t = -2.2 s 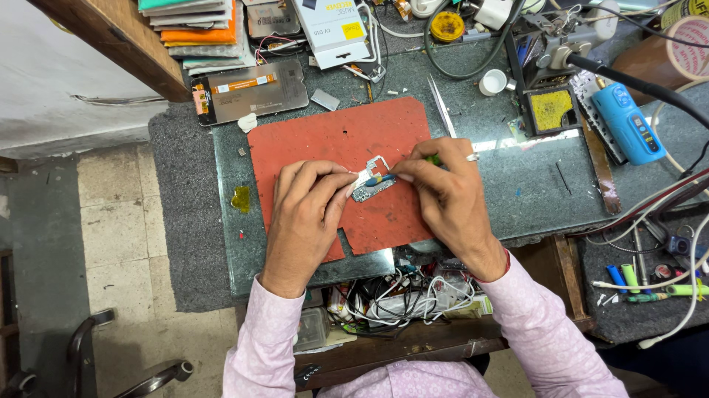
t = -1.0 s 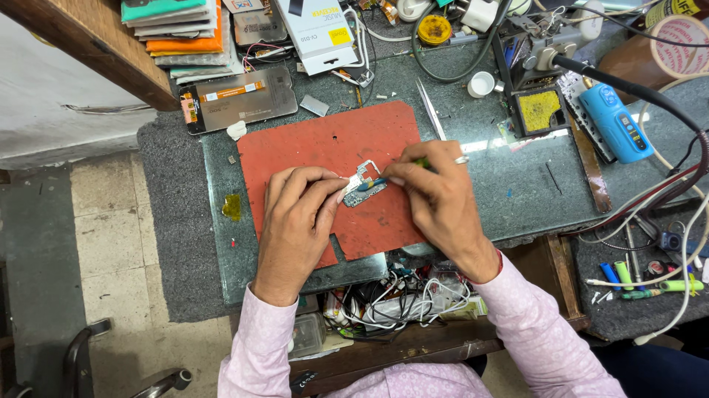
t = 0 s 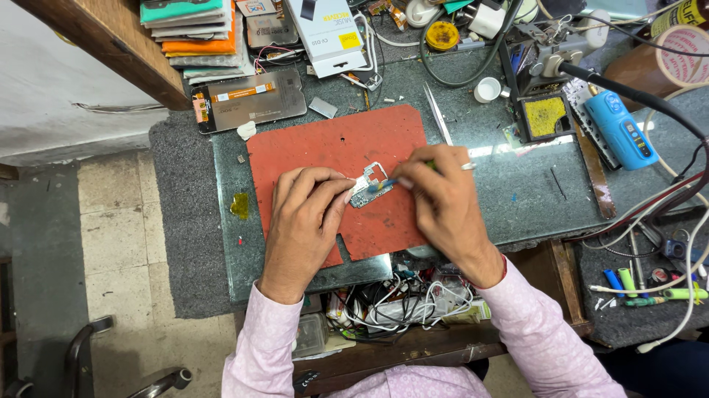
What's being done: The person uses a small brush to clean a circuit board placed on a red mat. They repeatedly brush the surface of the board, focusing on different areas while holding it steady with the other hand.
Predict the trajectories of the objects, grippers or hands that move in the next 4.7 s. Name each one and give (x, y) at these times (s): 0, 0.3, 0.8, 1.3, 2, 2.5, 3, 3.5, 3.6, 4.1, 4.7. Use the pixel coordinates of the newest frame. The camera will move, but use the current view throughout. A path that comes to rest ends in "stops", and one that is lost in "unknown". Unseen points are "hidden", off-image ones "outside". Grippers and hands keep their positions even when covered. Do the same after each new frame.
small green and blue brush: (401, 178) (401, 178) (395, 184) (395, 186) (405, 176) (399, 182) (391, 188) (390, 184) (397, 179) (397, 180) (398, 172)

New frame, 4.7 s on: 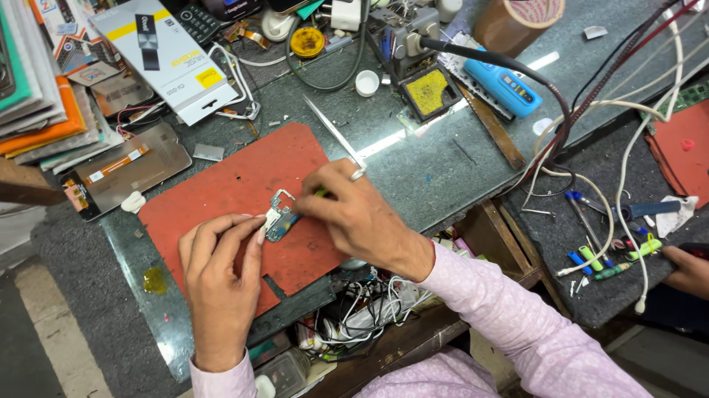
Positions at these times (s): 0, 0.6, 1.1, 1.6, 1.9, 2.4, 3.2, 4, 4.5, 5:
small green and blue brush: (304, 207) (309, 196) (310, 201) (305, 205) (297, 215) (296, 221) (304, 203) (298, 219) stops

